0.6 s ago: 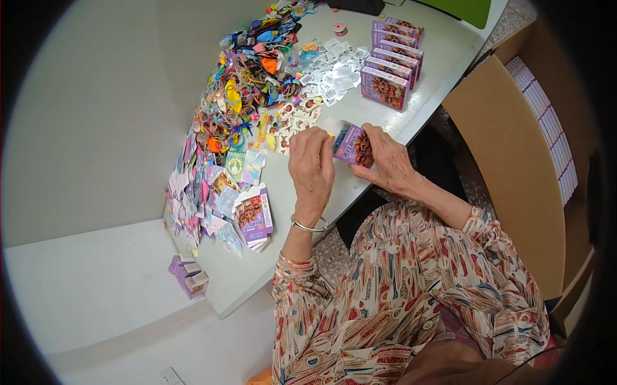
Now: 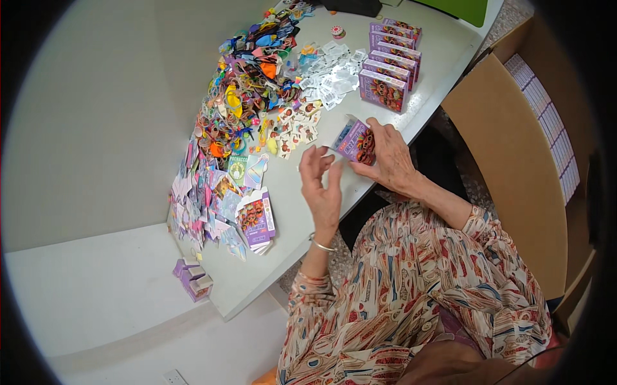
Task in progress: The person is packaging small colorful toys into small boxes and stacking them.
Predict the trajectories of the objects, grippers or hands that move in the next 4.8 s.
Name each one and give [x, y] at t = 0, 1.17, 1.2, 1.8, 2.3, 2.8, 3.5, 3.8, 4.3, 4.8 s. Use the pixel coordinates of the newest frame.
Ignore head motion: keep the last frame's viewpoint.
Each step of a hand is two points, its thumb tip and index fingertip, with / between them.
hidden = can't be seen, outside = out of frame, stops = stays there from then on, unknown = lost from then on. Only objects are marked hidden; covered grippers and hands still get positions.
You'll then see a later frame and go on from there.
small purple toy box: [356, 142] [358, 153] [357, 153] [357, 153] [359, 151] [362, 147] [387, 107] [377, 101] [376, 102] [399, 115]
left hand: [335, 160]/[316, 144] [348, 163]/[337, 146] [348, 164]/[339, 147] [343, 152]/[339, 142] [352, 167]/[347, 140] [346, 149]/[344, 134] [398, 129]/[370, 105] [393, 115]/[362, 96] [377, 105]/[360, 96] [408, 129]/[375, 75]
right hand: [359, 162]/[369, 119] [360, 172]/[356, 127] [360, 173]/[356, 127] [358, 176]/[354, 127] [355, 177]/[356, 127] [362, 165]/[364, 115] [381, 21]/[407, 26] [377, 40]/[403, 32] [385, 73]/[398, 31] [405, 63]/[389, 39]

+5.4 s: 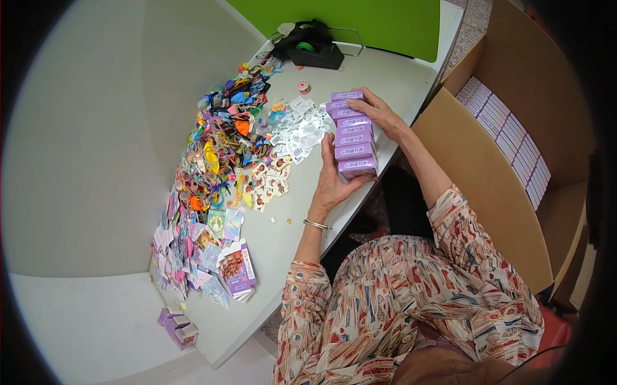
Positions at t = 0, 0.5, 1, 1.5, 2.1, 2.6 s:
left hand: [371, 179]/[327, 131] [368, 177]/[326, 130] [363, 180]/[361, 139] [354, 178]/[352, 135] [352, 178]/[347, 130] [345, 178]/[341, 133]
right hand: [351, 98]/[349, 96] [337, 111]/[353, 98] [335, 105]/[349, 100] [345, 95]/[340, 96] [359, 90]/[344, 96] [350, 110]/[344, 98]

